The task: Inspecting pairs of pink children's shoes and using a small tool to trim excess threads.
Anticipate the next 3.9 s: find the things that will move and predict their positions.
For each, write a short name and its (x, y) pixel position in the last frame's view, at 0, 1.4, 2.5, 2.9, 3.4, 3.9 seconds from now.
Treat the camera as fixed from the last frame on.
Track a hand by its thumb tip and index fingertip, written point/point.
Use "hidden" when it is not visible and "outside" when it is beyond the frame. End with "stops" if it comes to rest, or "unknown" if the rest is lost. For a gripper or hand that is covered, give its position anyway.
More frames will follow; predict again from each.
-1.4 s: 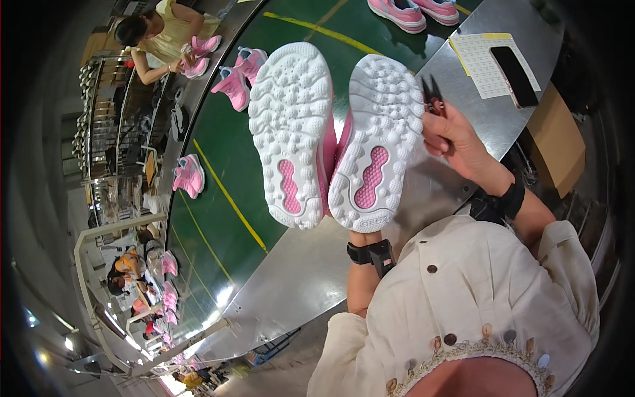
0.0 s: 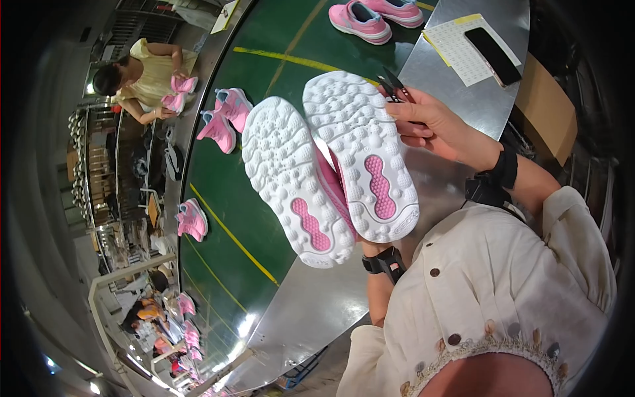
pink child's shoe: (296, 181) (312, 145) (389, 142) stops
pink child's shoe: (361, 154) (376, 117) (399, 116) (407, 109) (403, 114) (402, 112)
black thread snips: (394, 87) (404, 66) (422, 98) (429, 90) (421, 99) (424, 98)
left hand: (356, 220)/(363, 189) (364, 182)/(358, 153) (420, 104)/(403, 92) (396, 94)/(387, 87) (374, 95)/(369, 95) (362, 100)/(355, 94)
right hand: (391, 108)/(383, 101) (396, 78)/(386, 78) (418, 118)/(412, 92) (424, 107)/(415, 88) (420, 114)/(412, 96) (418, 110)/(413, 95)

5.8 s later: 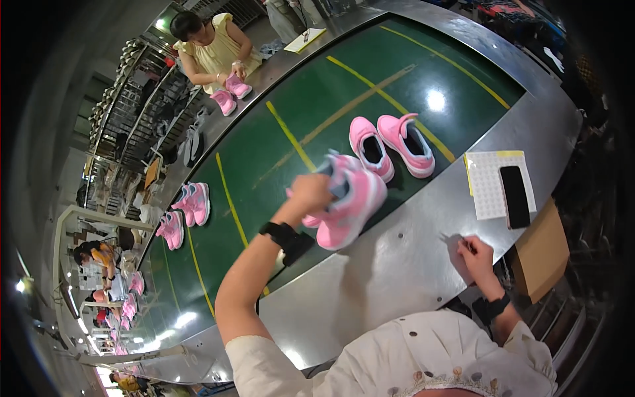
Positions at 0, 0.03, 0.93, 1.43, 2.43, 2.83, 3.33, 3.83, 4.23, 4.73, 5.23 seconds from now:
pink child's shoe: (351, 203) (342, 193) (303, 94) stops
pink child's shoe: (313, 203) (311, 199) (283, 121) stops
pink child's shoe: (371, 147) (371, 147) (371, 147) (348, 152) (280, 243) (294, 234) (297, 239) (296, 234) (294, 228) (302, 225) (311, 220)
pink child's shoe: (407, 145) (407, 145) (407, 145) (383, 144) (325, 275) (322, 260) (306, 281) (327, 289) (342, 299) (338, 287) (345, 277)
black thread snips: (465, 244) (463, 247) (450, 258) (442, 246) (451, 227) (455, 228) (456, 227) (444, 212) (405, 220) (411, 218) (413, 206)
left hand: (335, 201)/(328, 197) (324, 188)/(314, 186) (333, 110)/(330, 104) (407, 172)/(384, 161) (294, 281)/(311, 252) (302, 271)/(322, 242) (300, 273)/(317, 243) (301, 276)/(314, 244) (315, 273)/(330, 246) (325, 271)/(343, 246) (321, 275)/(337, 254)
right hand: (457, 245)/(459, 241) (457, 249)/(460, 242) (447, 260)/(448, 254) (443, 248)/(444, 242) (451, 229)/(452, 223) (455, 229)/(456, 224) (455, 229)/(456, 224) (434, 218)/(420, 214) (392, 227)/(381, 234) (399, 227)/(387, 232) (410, 212)/(390, 220)

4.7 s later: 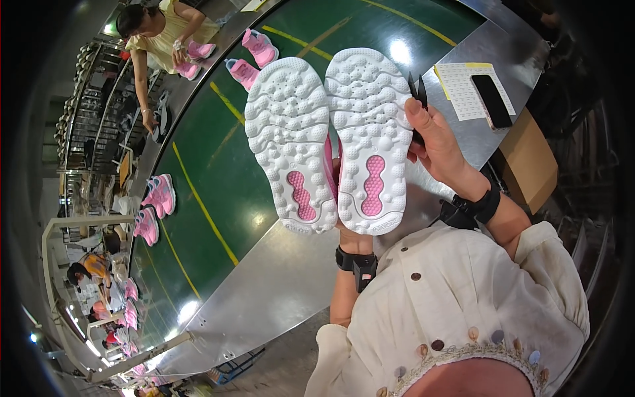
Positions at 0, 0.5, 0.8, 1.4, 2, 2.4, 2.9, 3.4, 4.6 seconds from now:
pink child's shoe: (292, 144) (301, 141) (308, 150) (345, 178) (345, 178) (345, 178) (345, 178) (345, 178) (325, 177)
pink child's shoe: (369, 139) (374, 138) (357, 128) (381, 151) (379, 156) (377, 156) (375, 156) (373, 160) (397, 133)
black thread snips: (418, 92) (414, 90) (416, 108) (396, 143) hidden hidden hidden hidden hidden
left hand: (327, 188)/(342, 159) (324, 196)/(336, 170) (374, 165)/(356, 166) (385, 142)/(369, 114) (364, 153)/(356, 138) (354, 140)/(354, 134) (362, 133)/(354, 134) (361, 131)/(357, 134) (330, 185)/(342, 158)
right hand: (410, 98)/(393, 118) (413, 94)/(391, 113) (404, 113)/(395, 111) (388, 156)/(386, 136) (381, 154)/(375, 138) (380, 153)/(376, 138) (383, 152)/(378, 136) (384, 153)/(380, 136) (413, 138)/(379, 143)

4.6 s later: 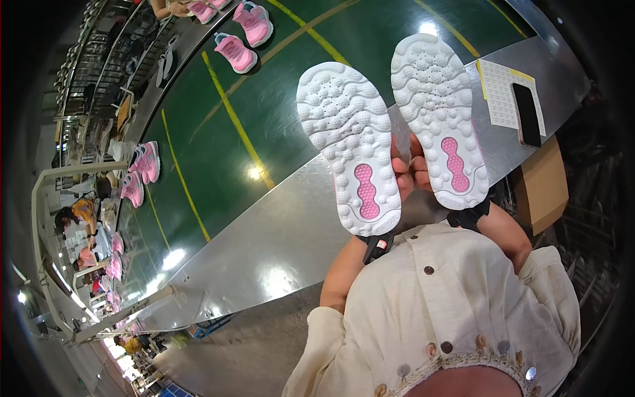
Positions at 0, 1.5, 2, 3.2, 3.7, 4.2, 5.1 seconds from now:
pink child's shoe: (352, 147) (389, 81) (376, 91) (384, 110) (391, 133) (382, 139) (383, 142)
pink child's shoe: (440, 119) (538, 100) (540, 99) (453, 100) (424, 115) stops
black thread snips: hidden hidden hidden hidden (475, 125) (397, 173) (399, 184)
left hand: (356, 156)/(376, 131) (395, 104)/(431, 69) (382, 105)/(416, 69) (373, 134)/(363, 109) (395, 145)/(380, 130) (372, 110)/(365, 105) (379, 114)/(376, 102)
right hand: (452, 129)/(417, 124) (509, 97)/(477, 66) (508, 100)/(473, 72) (463, 105)/(453, 99) (456, 133)/(458, 119) (401, 179)/(396, 172) (405, 188)/(394, 178)

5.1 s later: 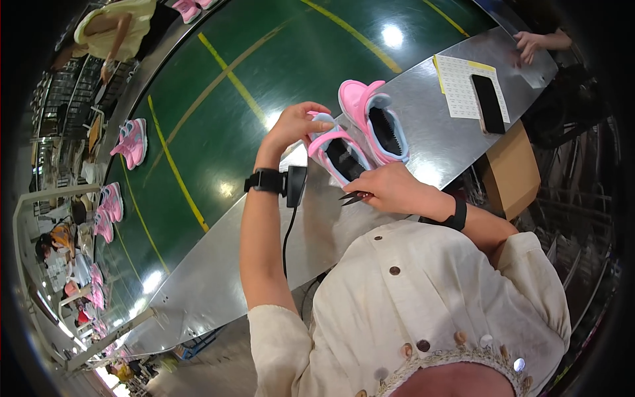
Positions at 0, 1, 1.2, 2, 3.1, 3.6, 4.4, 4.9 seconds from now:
pink child's shoe: (337, 155) (353, 152) (353, 152) (353, 152) (353, 152) (353, 152) (350, 121) (351, 120)
pink child's shoe: (375, 123) (378, 120) (378, 119) (382, 119) (383, 121) (384, 113) (407, 96) (412, 95)
black thread snips: (355, 197) (382, 116) (378, 113) hidden (389, 85) (441, 93) hidden hidden
left hand: (331, 126)/(329, 114) (362, 93)/(355, 86) (363, 93)/(357, 85) (366, 90)/(359, 81) (374, 99)/(367, 79) (334, 141)/(316, 120) (346, 135)/(365, 111) (344, 133)/(362, 111)
right hand: (362, 199)/(349, 191) (389, 125)/(391, 115) (386, 123)/(387, 112) (378, 85)/(382, 68) (388, 90)/(383, 82) (427, 95)/(427, 95) (422, 102)/(398, 94) (423, 103)/(399, 97)

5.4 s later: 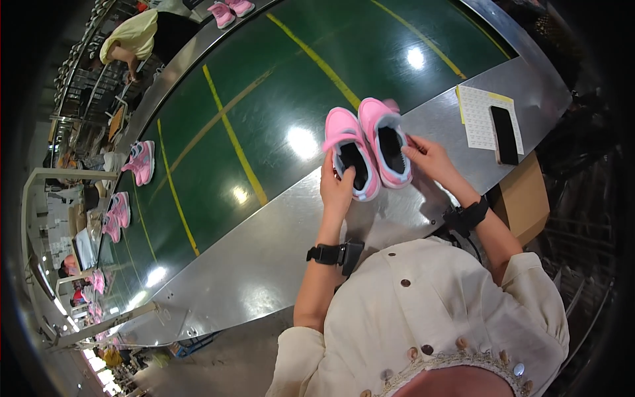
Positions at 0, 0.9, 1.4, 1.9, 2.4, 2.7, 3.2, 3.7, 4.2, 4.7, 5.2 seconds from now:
pink child's shoe: (350, 154) (337, 140) (298, 27) (266, 27) stops
pink child's shoe: (385, 142) (371, 128) (304, 4) (288, 10) stops
black thread snips: (414, 145) (380, 148) (388, 135) (394, 125) (399, 117) (435, 130) (439, 161) (414, 169) stops
left hand: (347, 166)/(334, 147) (258, 191)/(250, 189) (260, 199)/(249, 195) (261, 198)/(249, 194) (260, 188)/(250, 185) (262, 185)/(252, 182) (249, 206)/(240, 201) (237, 218)/(231, 217) stops
right hand: (405, 146)/(405, 138) (370, 162)/(370, 148) outside/(326, 2) (309, 36)/(306, 41) (389, 102)/(383, 109) (429, 125)/(422, 120) (430, 156)/(426, 157) (409, 166)/(407, 176) (405, 168)/(404, 169) (407, 168)/(408, 165) (408, 166)/(406, 171)

